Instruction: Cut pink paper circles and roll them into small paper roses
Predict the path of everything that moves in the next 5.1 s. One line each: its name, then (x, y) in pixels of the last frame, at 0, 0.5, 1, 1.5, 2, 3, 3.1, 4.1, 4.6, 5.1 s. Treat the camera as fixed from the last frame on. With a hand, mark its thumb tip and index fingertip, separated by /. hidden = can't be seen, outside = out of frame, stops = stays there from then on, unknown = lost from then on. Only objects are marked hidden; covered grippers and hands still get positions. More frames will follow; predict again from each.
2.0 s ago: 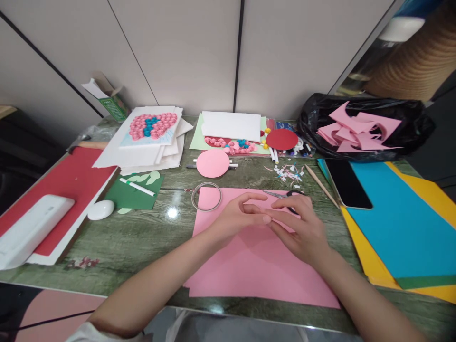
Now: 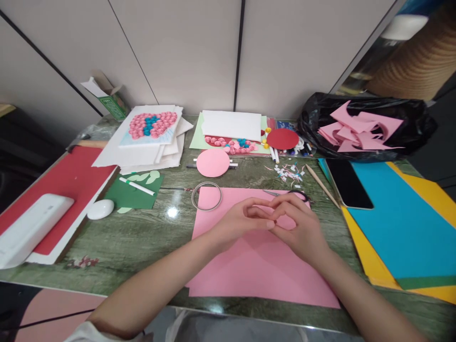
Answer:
small rolled pink paper rose: (271, 218) (267, 213) (268, 210) (270, 216) (267, 213) (271, 217) (271, 217) (264, 213) (270, 215) (261, 215)
left hand: (277, 226)/(275, 207) (271, 218)/(267, 201) (269, 208)/(267, 199) (276, 225)/(272, 205) (272, 219)/(269, 201) (279, 225)/(275, 206) (279, 224)/(275, 205) (271, 220)/(270, 201) (278, 223)/(272, 204) (268, 223)/(268, 201)
right hand: (266, 217)/(272, 222) (270, 218)/(264, 213) (269, 216)/(265, 213) (267, 217)/(272, 221) (267, 217)/(267, 216) (266, 216)/(274, 223) (266, 217)/(273, 222) (267, 217)/(257, 214) (266, 216)/(271, 221) (266, 218)/(256, 214)

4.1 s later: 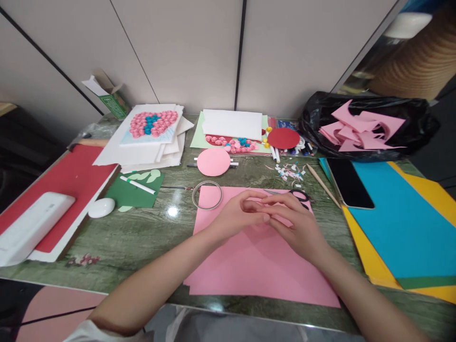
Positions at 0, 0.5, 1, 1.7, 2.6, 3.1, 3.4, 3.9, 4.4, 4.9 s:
small rolled pink paper rose: (265, 212) (271, 214) (262, 214) (272, 216) (266, 217) (275, 219) (270, 214) (261, 219) (276, 221) (270, 215)
left hand: (272, 219)/(271, 200) (278, 222)/(273, 203) (268, 221)/(269, 200) (279, 226)/(274, 205) (273, 225)/(275, 203) (283, 229)/(277, 206) (276, 219)/(268, 197) (272, 228)/(273, 203) (282, 231)/(278, 207) (276, 221)/(271, 201)
right hand: (267, 215)/(258, 213) (266, 215)/(272, 220) (267, 217)/(256, 213) (267, 216)/(277, 222) (265, 219)/(265, 222) (267, 218)/(278, 227) (269, 217)/(269, 215) (264, 223)/(258, 223) (268, 218)/(278, 225) (269, 217)/(270, 217)

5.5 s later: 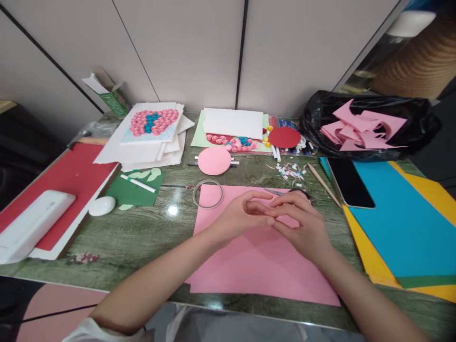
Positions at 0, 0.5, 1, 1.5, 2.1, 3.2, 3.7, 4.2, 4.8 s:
right hand: (269, 215)/(269, 216) (269, 215)/(274, 218) (266, 220)/(256, 220) (269, 214)/(274, 219) (269, 217)/(262, 215) (271, 215)/(264, 212) (272, 212)/(267, 211) stops

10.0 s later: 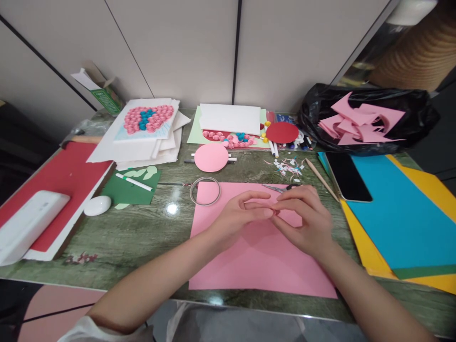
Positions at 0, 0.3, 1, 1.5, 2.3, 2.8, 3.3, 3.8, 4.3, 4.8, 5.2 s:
right hand: (271, 211)/(273, 209) (271, 213)/(270, 209) (271, 214)/(267, 211) (268, 218)/(261, 214) (272, 215)/(269, 209) (269, 217)/(265, 213) (271, 210)/(270, 209) (270, 213)/(265, 210) (269, 207)/(266, 206) stops

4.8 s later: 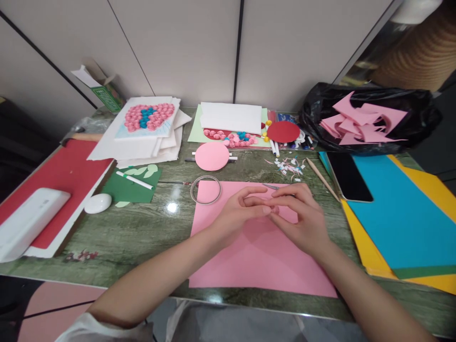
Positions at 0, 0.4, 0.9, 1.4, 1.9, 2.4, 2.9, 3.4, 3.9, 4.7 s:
small rolled pink paper rose: (270, 205) (268, 206) (271, 206) (264, 209) (271, 207) (267, 209) (271, 207) (268, 211) (270, 208) (264, 214)
left hand: (273, 212)/(269, 192) (274, 212)/(271, 194) (275, 213)/(271, 196) (274, 215)/(273, 196) (273, 212)/(266, 196) (274, 215)/(270, 196) (276, 214)/(269, 196) (275, 216)/(269, 197) (275, 212)/(269, 196) (267, 220)/(275, 196)

